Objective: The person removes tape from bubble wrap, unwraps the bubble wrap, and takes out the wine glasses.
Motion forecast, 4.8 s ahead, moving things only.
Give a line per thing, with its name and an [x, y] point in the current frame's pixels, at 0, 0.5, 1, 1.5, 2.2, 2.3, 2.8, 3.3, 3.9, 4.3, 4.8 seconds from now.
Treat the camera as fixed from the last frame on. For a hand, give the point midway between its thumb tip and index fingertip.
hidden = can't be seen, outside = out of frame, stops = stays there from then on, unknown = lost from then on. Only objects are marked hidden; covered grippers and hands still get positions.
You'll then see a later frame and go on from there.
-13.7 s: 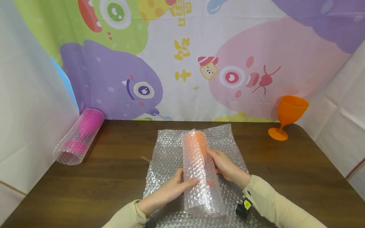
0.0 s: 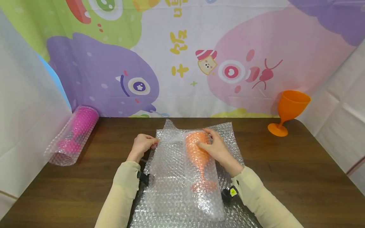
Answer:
orange plastic wine glass: [200, 161] [201, 161] [201, 161] [202, 161] [203, 160] [204, 160] [206, 160] [207, 159] [209, 158] [210, 157] [212, 156]
clear bubble wrap sheet: [184, 173] [184, 173] [185, 172] [186, 172] [186, 172] [186, 172] [188, 172] [190, 171] stops
left hand: [158, 142] [157, 141] [156, 128] [166, 129] [163, 130] [162, 131] [161, 132] [161, 135] stops
right hand: [198, 134] [198, 134] [195, 138] [194, 138] [194, 138] [194, 139] [199, 136] [203, 135] [210, 133] [214, 133] [217, 130]

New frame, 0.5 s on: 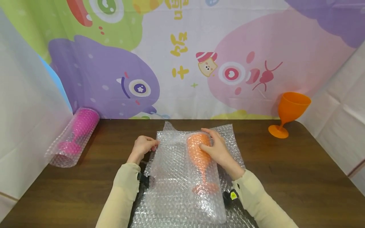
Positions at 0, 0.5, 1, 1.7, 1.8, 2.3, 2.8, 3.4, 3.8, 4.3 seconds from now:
orange plastic wine glass: [201, 162] [201, 162] [203, 163] [203, 162] [204, 162] [206, 162] [208, 160] [209, 159] [211, 158] [212, 158]
clear bubble wrap sheet: [185, 174] [185, 174] [186, 174] [186, 174] [186, 174] [188, 173] [190, 173] stops
left hand: [158, 143] [156, 129] [166, 130] [163, 132] [162, 132] [161, 133] [161, 136] stops
right hand: [198, 136] [195, 139] [194, 140] [195, 140] [194, 140] [199, 138] [203, 136] [211, 134] [215, 135] [217, 131]

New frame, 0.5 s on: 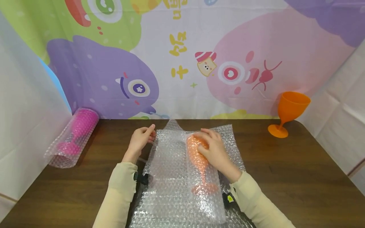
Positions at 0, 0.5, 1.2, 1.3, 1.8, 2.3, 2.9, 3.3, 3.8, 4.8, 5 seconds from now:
orange plastic wine glass: [201, 162] [202, 162] [203, 162] [204, 162] [206, 161] [207, 160] [209, 159] [210, 158] [211, 158] [208, 158] [203, 158]
clear bubble wrap sheet: [185, 174] [185, 174] [186, 174] [186, 174] [188, 173] [190, 173] [191, 172] stops
left hand: [155, 129] [166, 131] [163, 132] [162, 132] [160, 134] [161, 136] [161, 138] stops
right hand: [195, 139] [194, 140] [194, 140] [193, 140] [198, 138] [202, 136] [210, 134] [214, 134] [217, 131] [226, 129] [227, 129]

